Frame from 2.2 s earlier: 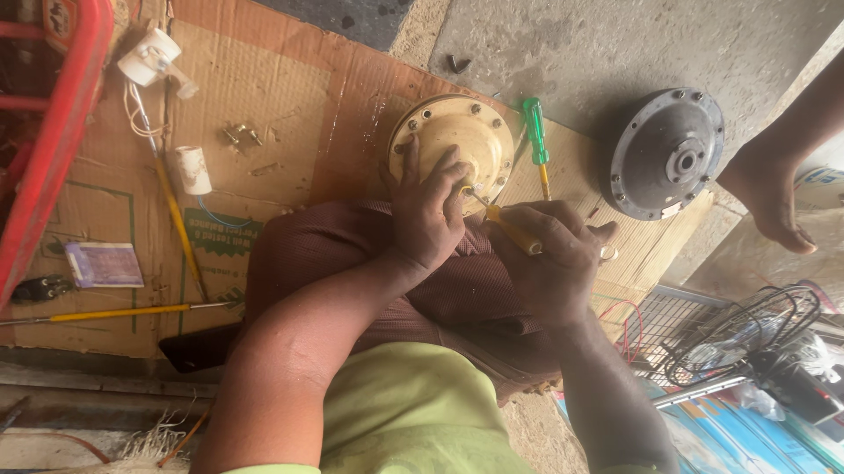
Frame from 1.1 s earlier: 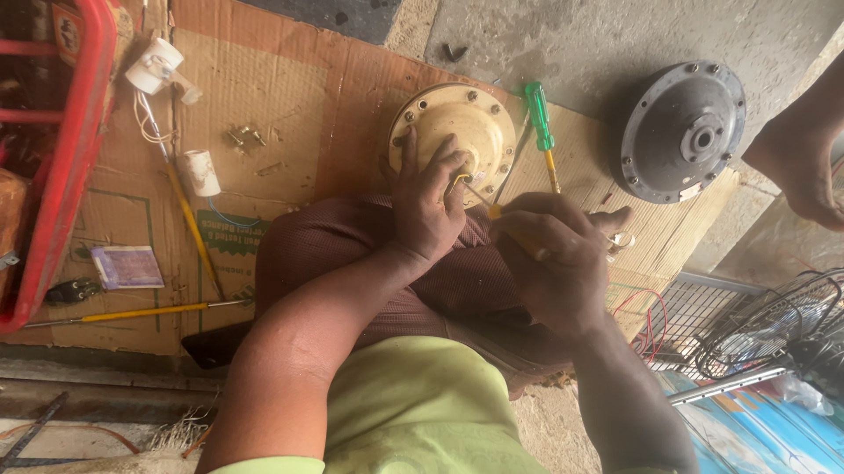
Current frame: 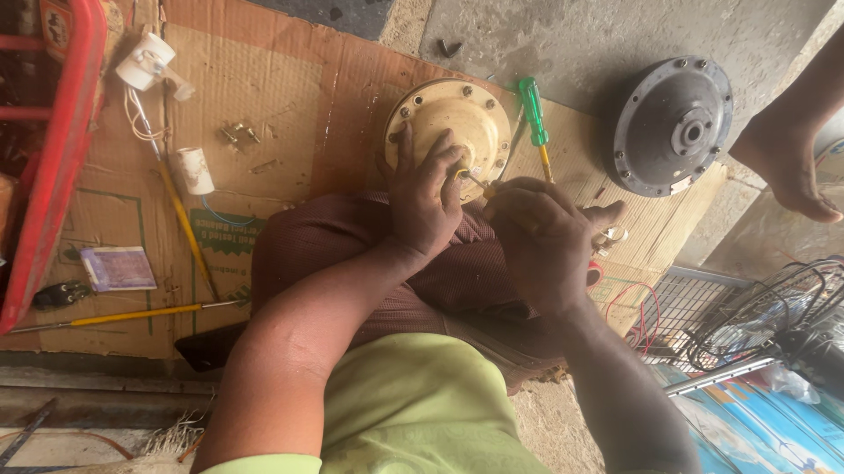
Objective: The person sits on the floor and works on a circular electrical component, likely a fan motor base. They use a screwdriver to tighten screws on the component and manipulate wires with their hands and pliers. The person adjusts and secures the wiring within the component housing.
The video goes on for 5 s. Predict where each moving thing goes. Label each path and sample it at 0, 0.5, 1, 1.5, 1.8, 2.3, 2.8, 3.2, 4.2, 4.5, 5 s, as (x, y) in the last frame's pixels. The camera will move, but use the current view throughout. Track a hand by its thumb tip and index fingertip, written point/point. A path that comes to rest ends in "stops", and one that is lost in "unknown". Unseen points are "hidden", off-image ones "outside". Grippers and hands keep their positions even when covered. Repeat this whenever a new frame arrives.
small yellow-handled screwdriver: (489, 192) (500, 188) (503, 210) (501, 223) (494, 229) (478, 239) (483, 235) (513, 237) (484, 220) (474, 230) (470, 247)
cream fan motor housing with wires: (448, 134) (456, 140) (461, 145) (459, 153) (459, 158) (456, 162) (454, 166) (456, 166) (446, 163) (443, 164) (440, 166)
left hand: (456, 174)/(459, 154) (460, 180)/(465, 158) (461, 181)/(466, 160) (456, 187)/(461, 168) (460, 190)/(462, 173) (453, 190)/(459, 171) (457, 185)/(458, 166) (464, 185)/(461, 168) (452, 189)/(453, 171) (451, 190)/(451, 174) (446, 194)/(444, 178)
right hand: (492, 212)/(493, 206) (503, 203)/(511, 192) (498, 225)/(512, 223) (500, 239)/(505, 243) (492, 260)/(486, 265) (467, 262)/(465, 269) (477, 255)/(481, 247) (510, 255)/(521, 230) (489, 225)/(492, 246) (475, 237)/(474, 236) (466, 260)/(472, 235)

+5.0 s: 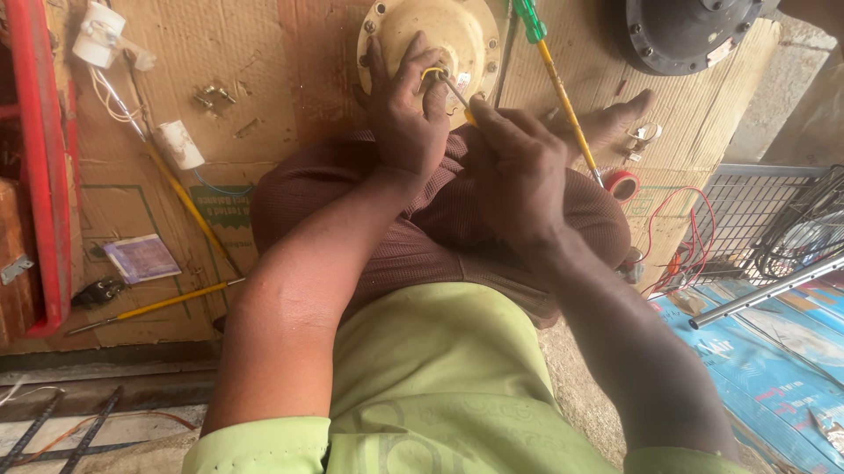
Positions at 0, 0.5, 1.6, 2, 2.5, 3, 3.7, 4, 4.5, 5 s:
small yellow-handled screwdriver: (471, 113) (484, 117) (542, 108) (503, 113) (492, 103) (479, 117) (504, 99) (505, 90) (497, 82) (504, 78)
cream fan motor housing with wires: (429, 46) (433, 53) (471, 56) (482, 58) (468, 56) (471, 64) (475, 53) (472, 54) (480, 47) (487, 53)
left hand: (442, 81)/(435, 59) (448, 81)/(441, 51) (461, 69)/(457, 67) (460, 76)/(463, 59) (467, 57)/(472, 55) (474, 61)/(476, 64) (504, 65)/(497, 69) (482, 85)/(478, 64) (471, 69)/(487, 47) (479, 77)/(493, 56)
right hand: (469, 130)/(470, 98) (483, 144)/(489, 107) (536, 128)/(539, 117) (477, 98)/(477, 86) (469, 85)/(471, 76) (467, 99)/(464, 89) (487, 95)/(483, 74) (485, 76)/(487, 68) (486, 75)/(491, 54) (498, 75)/(495, 55)

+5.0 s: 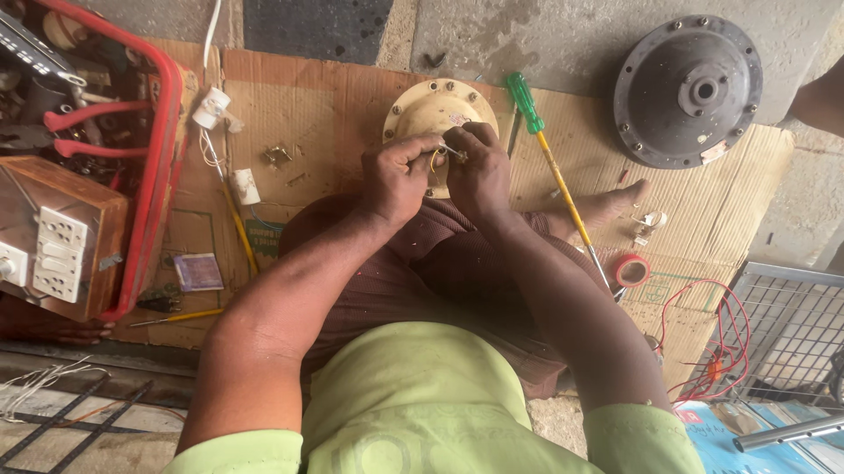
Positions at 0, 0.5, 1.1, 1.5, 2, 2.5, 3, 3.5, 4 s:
small yellow-handled screwdriver: (459, 155) (462, 163) (451, 149) (460, 162) (460, 169) (471, 172) (487, 168) (483, 164) (490, 161)
cream fan motor housing with wires: (440, 134) (437, 133) (426, 122) (431, 137) (437, 142) (451, 143) (461, 137) (456, 127) (453, 129)
left hand: (431, 152)/(441, 136) (431, 146)/(435, 135) (424, 137)/(428, 129) (429, 147)/(431, 141) (430, 153)/(432, 147) (445, 159)/(444, 161) (449, 141)/(443, 143) stops
right hand: (455, 153)/(449, 136) (451, 154)/(448, 135) (447, 145)/(436, 127) (448, 154)/(443, 146) (444, 163)/(443, 154) (455, 166)/(454, 153) (467, 159)/(467, 145) (460, 155)/(458, 143) (458, 156)/(453, 140)

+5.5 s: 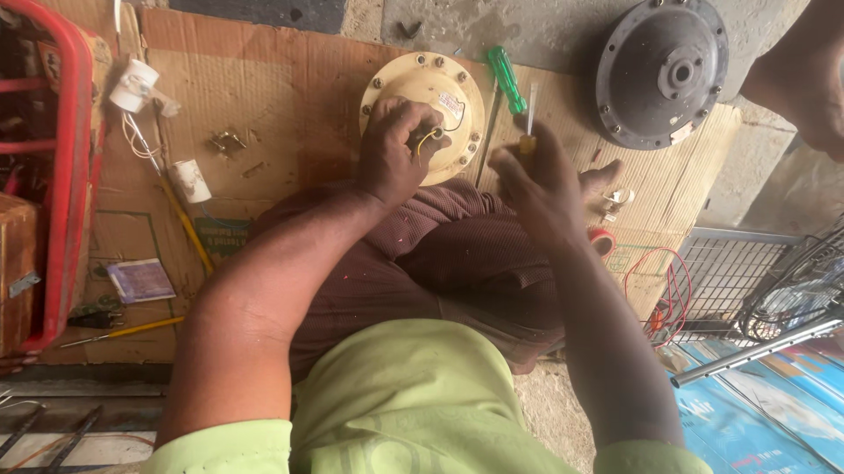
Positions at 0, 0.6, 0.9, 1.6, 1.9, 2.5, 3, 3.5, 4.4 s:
small yellow-handled screwdriver: (527, 140) (474, 168) (462, 157) (449, 157) (445, 166) (467, 131) (418, 121) (417, 122) (409, 134)
cream fan motor housing with wires: (423, 117) (412, 104) (407, 105) (402, 108) (406, 110) (409, 112) (407, 108) (401, 111) (404, 121)
left hand: (445, 140)/(435, 124) (428, 115)/(428, 111) (426, 118)/(425, 111) (423, 122)/(418, 109) (425, 124)/(418, 109) (427, 118)/(422, 120) (418, 121)/(416, 114) (419, 135)/(404, 128) (415, 138)/(404, 138)
right hand: (500, 156)/(516, 124) (477, 182)/(478, 163) (466, 164)/(466, 146) (446, 159)/(447, 145) (440, 179)/(448, 156) (446, 137)/(456, 114) (420, 135)/(438, 128) (409, 137)/(426, 156) (404, 152)/(427, 165)

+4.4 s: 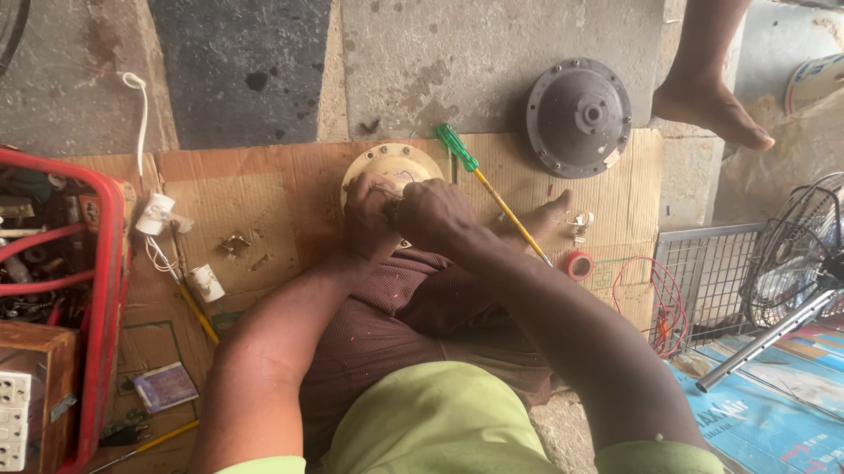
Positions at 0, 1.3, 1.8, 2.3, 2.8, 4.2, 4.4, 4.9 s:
small yellow-handled screwdriver: (398, 199) (462, 228) (462, 223) (443, 221) (450, 222) (453, 229) (450, 225) (447, 219)
cream fan motor housing with wires: (392, 190) (409, 198) (432, 204) (445, 201) (435, 196) (444, 194) stops
left hand: (403, 201)/(394, 203) (418, 212)/(418, 198) (415, 216)/(419, 192) (447, 220)/(435, 222) (432, 208)/(418, 205) (442, 200)/(429, 201) stops
right hand: (397, 214)/(417, 221) (462, 202)/(456, 186) (439, 220)/(440, 217) (438, 222)/(434, 209) (448, 225)/(442, 203) (452, 236)/(451, 205) (453, 234)/(450, 203) (452, 228)/(447, 200)

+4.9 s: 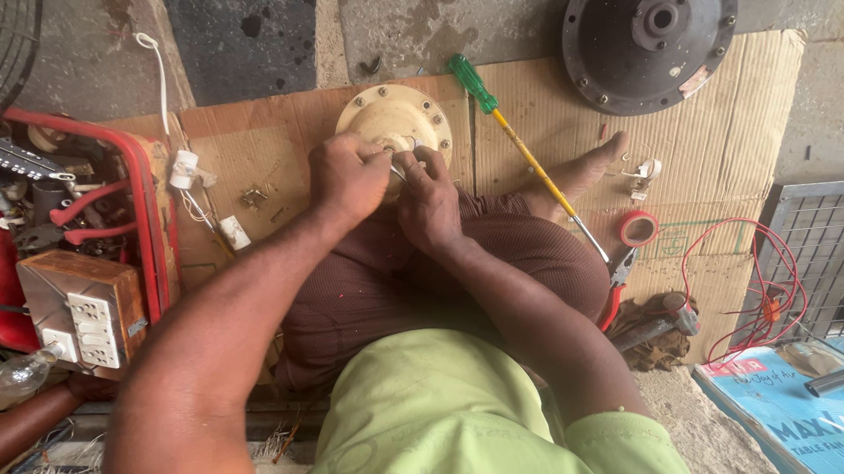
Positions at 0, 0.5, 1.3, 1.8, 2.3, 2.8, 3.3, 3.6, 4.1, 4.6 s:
small yellow-handled screwdriver: (401, 175) (424, 181) (400, 170) (399, 170) (401, 172) (397, 170) (395, 168) (398, 173) (406, 176) (405, 170)
right hand: (411, 185)/(396, 153) (400, 186)/(411, 150) (398, 169)/(396, 171) (396, 169)/(393, 175) (399, 165)/(392, 170) (397, 167)/(392, 172) (392, 165)/(387, 170) (395, 168)/(391, 173) (399, 170)/(393, 177) (405, 167)/(395, 175)

